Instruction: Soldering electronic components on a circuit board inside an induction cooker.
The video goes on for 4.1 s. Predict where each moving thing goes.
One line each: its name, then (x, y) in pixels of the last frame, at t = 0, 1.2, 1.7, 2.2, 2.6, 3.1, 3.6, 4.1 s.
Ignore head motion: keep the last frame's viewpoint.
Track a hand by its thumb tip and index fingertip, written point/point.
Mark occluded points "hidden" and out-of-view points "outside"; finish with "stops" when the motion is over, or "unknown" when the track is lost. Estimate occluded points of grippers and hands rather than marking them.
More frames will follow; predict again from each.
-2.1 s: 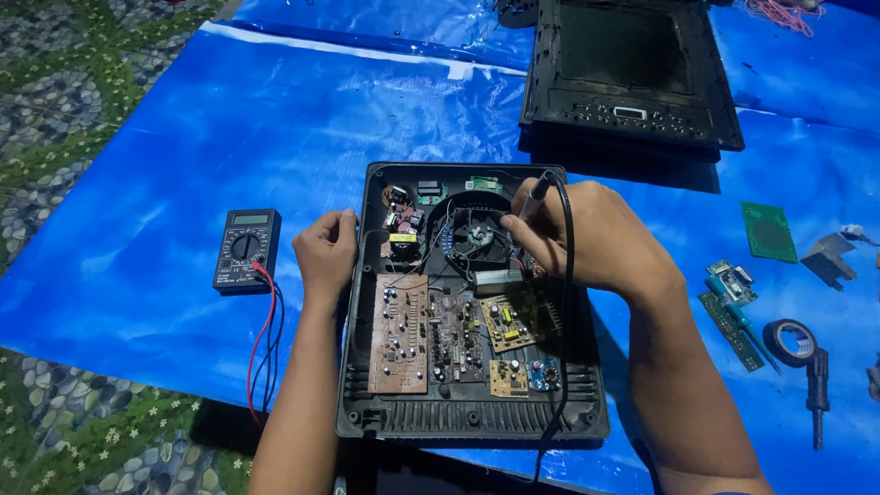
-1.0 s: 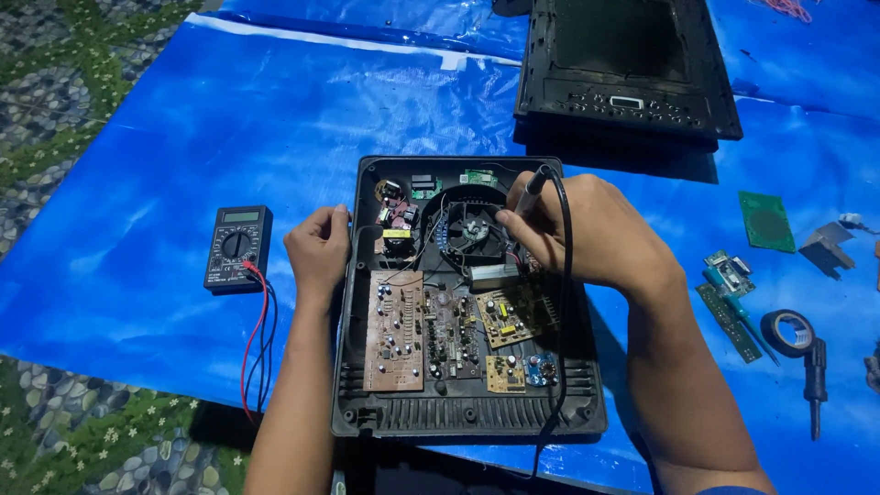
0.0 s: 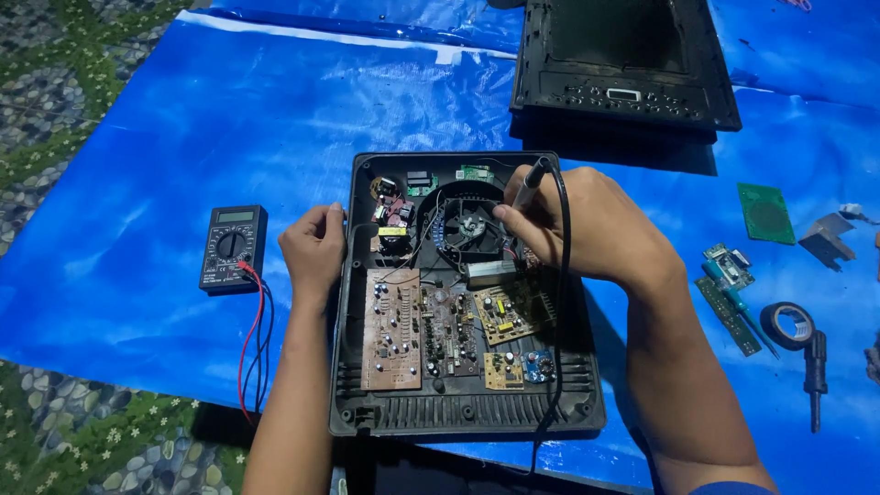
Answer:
grey soldering iron with black cord: (527, 190) (567, 204) (572, 205) (576, 203) (572, 202) stops
right hand: (506, 209)/(516, 220) (543, 227)/(544, 220) (550, 224)/(548, 208) (555, 218)/(557, 207) (552, 217)/(554, 200) (546, 218)/(553, 189) stops

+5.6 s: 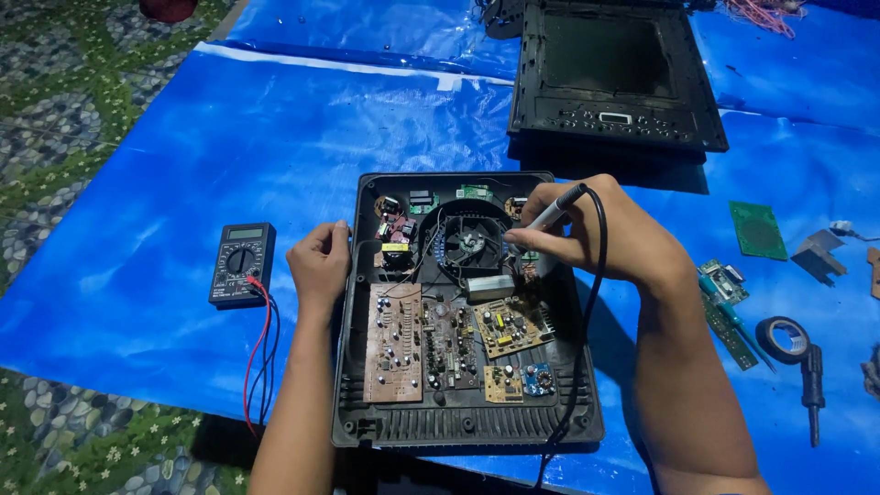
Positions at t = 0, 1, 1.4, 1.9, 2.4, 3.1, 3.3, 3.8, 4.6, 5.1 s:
grey soldering iron with black cord: (543, 219) (544, 220) (544, 220) (543, 221) (551, 219) (583, 171) (579, 174) (576, 171) (569, 173) (567, 174)
right hand: (520, 233)/(526, 228) (518, 234)/(527, 231) (519, 235)/(527, 232) (519, 234)/(527, 231) (522, 231)/(526, 228) (562, 171)/(574, 170) (556, 173)/(568, 177) (553, 170)/(564, 174) (547, 174)/(559, 177) (547, 174)/(557, 178)

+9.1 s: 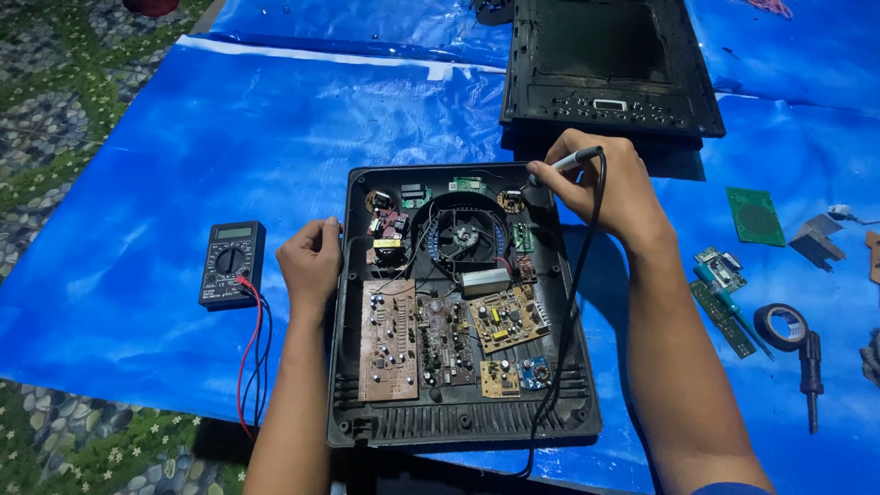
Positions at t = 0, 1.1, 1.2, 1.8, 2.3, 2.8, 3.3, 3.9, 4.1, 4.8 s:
grey soldering iron with black cord: (561, 165) (562, 166) (562, 164) (562, 166) (562, 165) (561, 165) (563, 165) (565, 163) (567, 162) (521, 174)
right hand: (540, 166)/(551, 169) (540, 167)/(551, 168) (540, 168)/(552, 168) (540, 166)/(551, 168) (540, 167)/(551, 169) (540, 169)/(552, 169) (538, 167)/(551, 168) (545, 164)/(555, 166) (545, 162)/(558, 165) (495, 169)/(506, 170)

